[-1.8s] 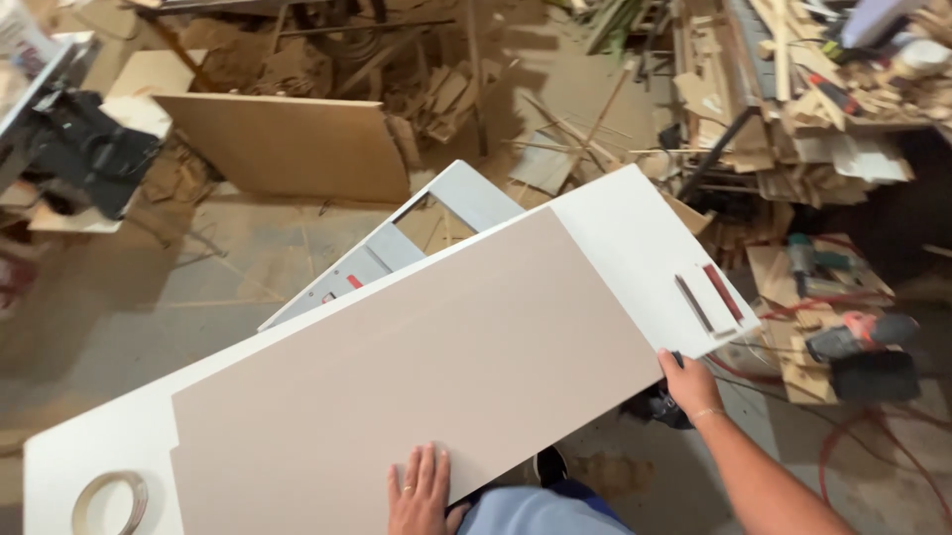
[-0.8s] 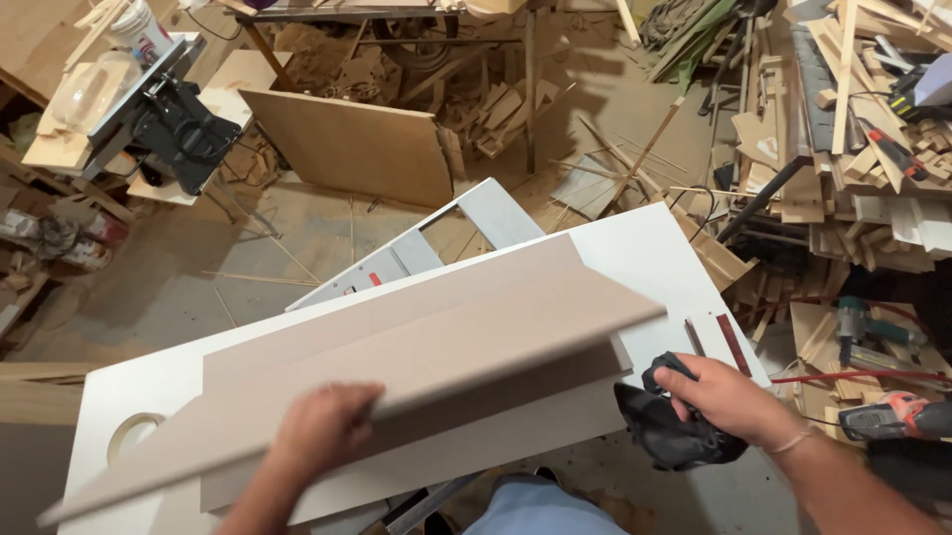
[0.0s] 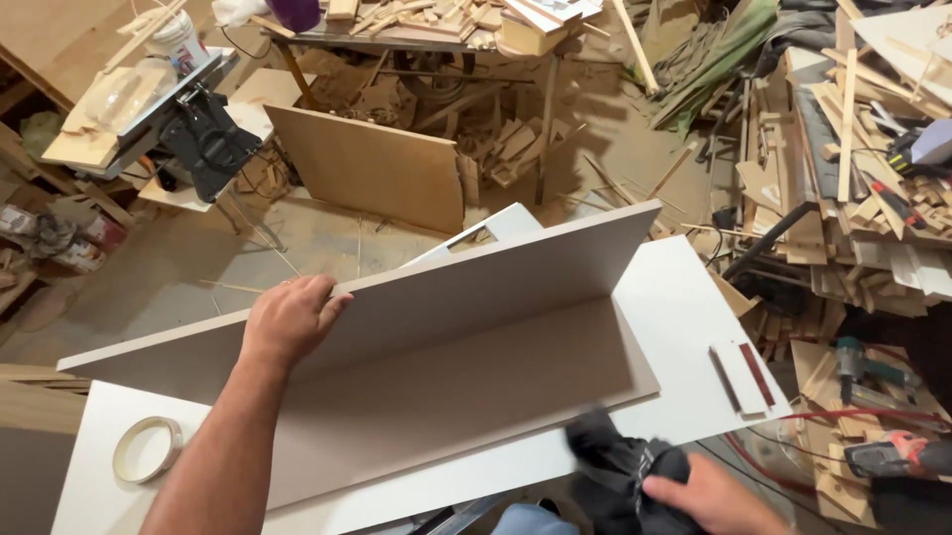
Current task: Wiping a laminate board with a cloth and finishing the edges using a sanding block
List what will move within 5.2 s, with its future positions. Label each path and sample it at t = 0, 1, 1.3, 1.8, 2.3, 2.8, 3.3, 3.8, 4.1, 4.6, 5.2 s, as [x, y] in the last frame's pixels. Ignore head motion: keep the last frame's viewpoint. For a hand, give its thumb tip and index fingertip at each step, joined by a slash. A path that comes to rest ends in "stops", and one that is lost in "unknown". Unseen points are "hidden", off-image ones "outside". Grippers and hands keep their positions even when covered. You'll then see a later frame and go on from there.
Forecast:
wide beige laminate board: [394, 315] [328, 339] [378, 311] [402, 304] [354, 308] [359, 310] [441, 289] [417, 301] [416, 299] [422, 293] [378, 300]
black cloth: [625, 479] [330, 310] [429, 270] [668, 233] [455, 279] [391, 301] [354, 349] [197, 397] [131, 405] [196, 385] [240, 379]
left hand: [345, 298]/[317, 304] [320, 311]/[276, 317] [320, 307]/[266, 318] [320, 301]/[268, 315] [282, 289]/[292, 283] [406, 276]/[396, 256] [373, 267]/[365, 269] [148, 321]/[153, 315] [242, 289]/[233, 307] [122, 308]/[136, 320] [282, 382]/[296, 382]
right hand: [646, 476]/[643, 466] [311, 265]/[344, 278] [425, 229]/[449, 245] [711, 165]/[714, 192] [443, 168]/[441, 195] [402, 225]/[425, 238] [453, 216]/[463, 230] [446, 214]/[467, 239] [446, 213]/[463, 240] [448, 206]/[469, 225] [436, 209]/[453, 235]

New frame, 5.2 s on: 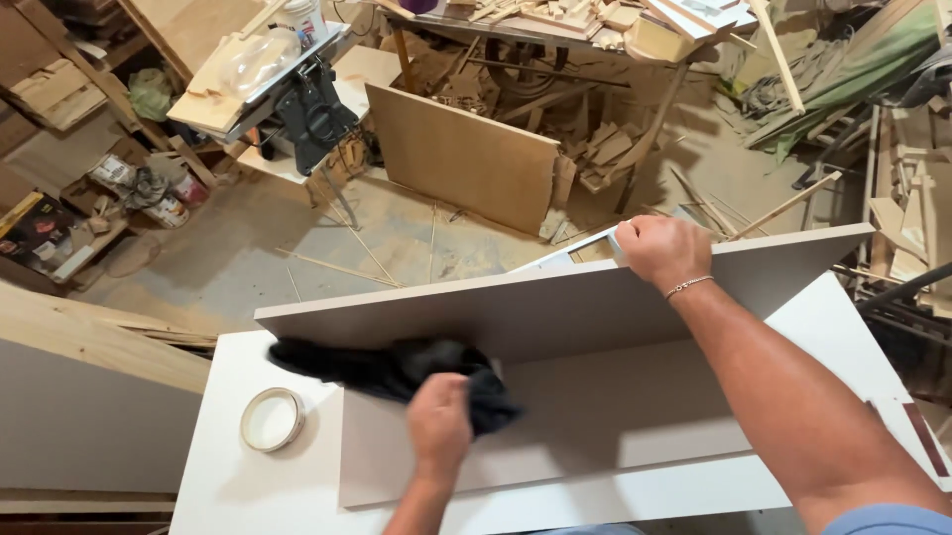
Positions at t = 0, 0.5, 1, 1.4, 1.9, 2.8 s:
wide beige laminate board: [550, 312] [562, 332] [552, 445] [533, 443] [522, 448] [583, 439]
black cloth: [409, 374] [460, 409] hidden hidden hidden hidden
left hand: [452, 385]/[461, 385] [379, 414]/[407, 395] [409, 522]/[433, 510] [399, 531]/[429, 524] [387, 534]/[414, 533] [324, 460]/[333, 491]
right hand: [634, 227]/[645, 256] [672, 332]/[657, 314] [686, 507]/[665, 498] outside/[589, 499] [612, 419]/[631, 372] [815, 427]/[825, 491]

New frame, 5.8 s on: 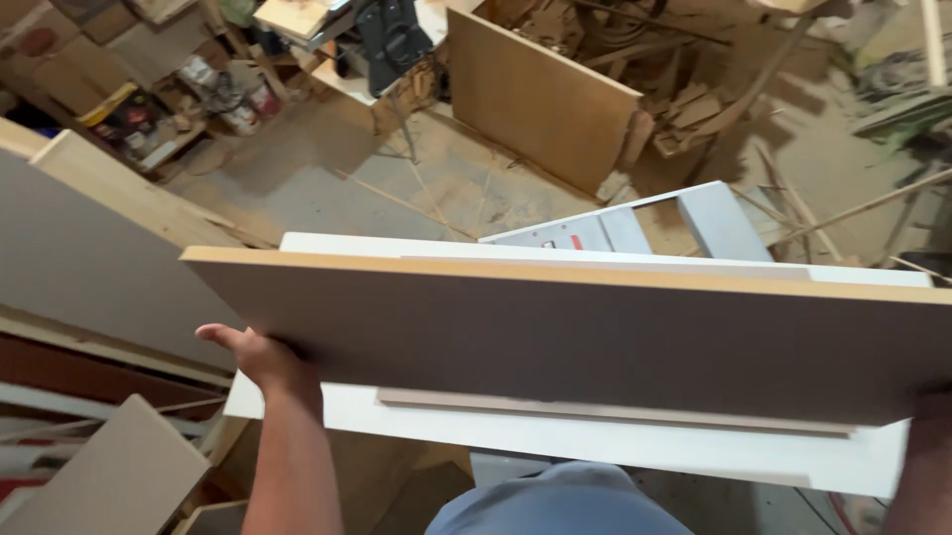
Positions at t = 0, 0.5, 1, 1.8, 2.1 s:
wide beige laminate board: [580, 334] [562, 411] [560, 475] outside outside
left hand: [200, 316]/[276, 295] [283, 348]/[300, 391] [274, 519]/outside outside outside

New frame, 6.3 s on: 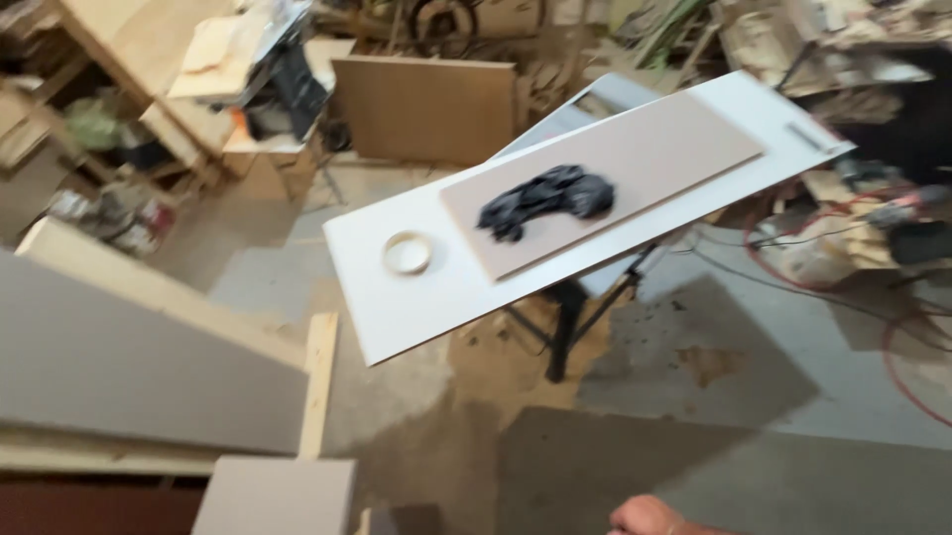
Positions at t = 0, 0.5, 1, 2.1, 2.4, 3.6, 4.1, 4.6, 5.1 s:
narrow beige laminate board: [610, 175] [610, 175] [610, 175] [610, 175] [610, 175] [610, 175] [610, 175] [599, 178] [604, 156]
black cloth: [546, 199] [546, 199] [547, 193] [669, 125] [725, 87] [738, 172] [769, 78] [752, 86] [752, 86]

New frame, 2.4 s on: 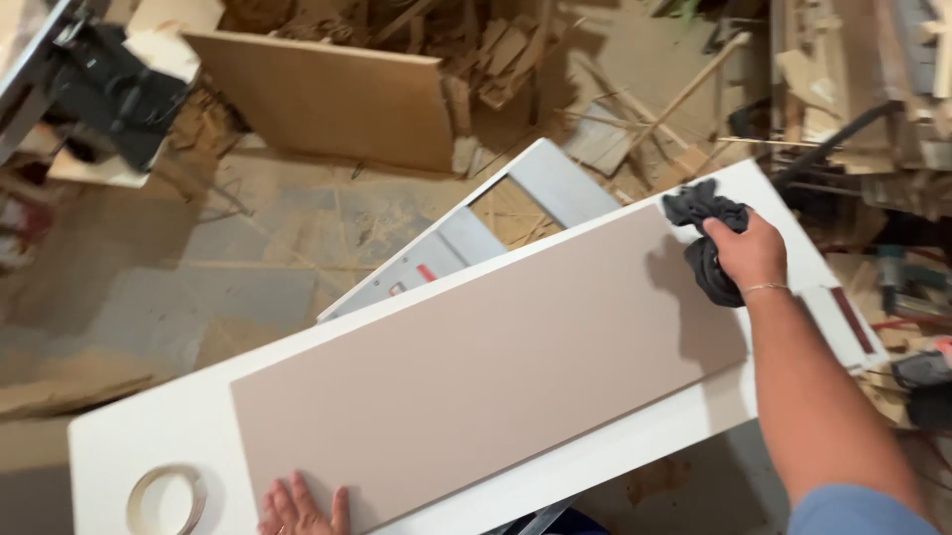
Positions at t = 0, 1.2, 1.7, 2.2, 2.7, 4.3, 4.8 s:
narrow beige laminate board: [488, 364] [488, 364] [488, 364] [481, 376] [476, 375] [453, 385] [427, 398]
black cloth: [710, 238] [686, 406] [788, 244] [805, 261] stops
right hand: [710, 222]/[721, 221] [708, 378]/[725, 383] [792, 230]/[831, 207] [716, 328]/[726, 325] [735, 307]/[733, 319] [852, 199]/[817, 238] [717, 272]/[769, 235]

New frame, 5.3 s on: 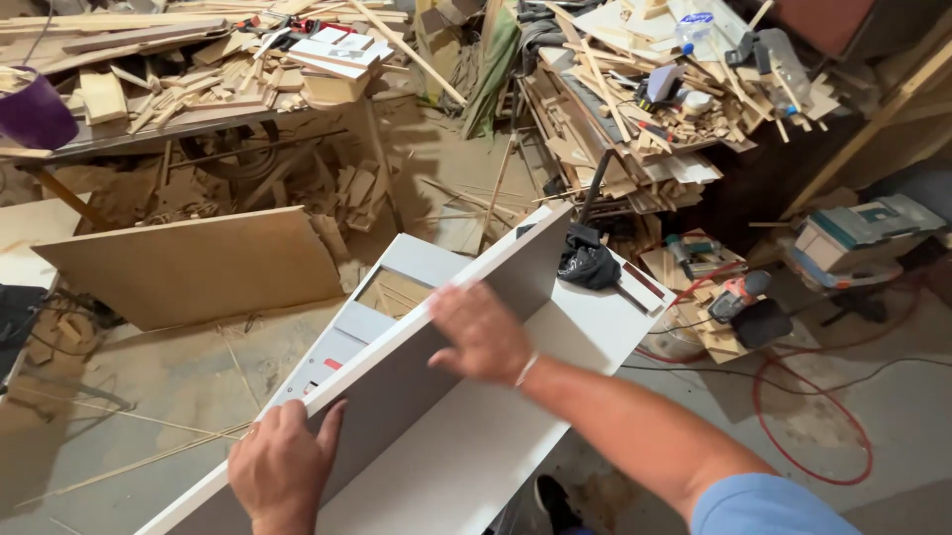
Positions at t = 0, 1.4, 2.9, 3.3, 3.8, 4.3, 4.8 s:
narrow beige laminate board: [394, 389] [453, 331] [440, 420] [441, 411] [439, 419] [441, 419] [449, 416]
sanding block: [635, 293] [648, 267] [660, 271] [639, 264] [650, 268] [651, 280] [653, 284]
left hand: [341, 407]/[299, 431] [397, 341]/[368, 370] [572, 323]/[535, 333] [590, 308]/[557, 318] [599, 316]/[568, 327] stops
right hand: [434, 364]/[427, 307] [644, 268]/[636, 264] [669, 274]/[649, 260] [647, 280]/[632, 246] [658, 289]/[644, 250] [658, 301]/[645, 264] [661, 302]/[644, 260]

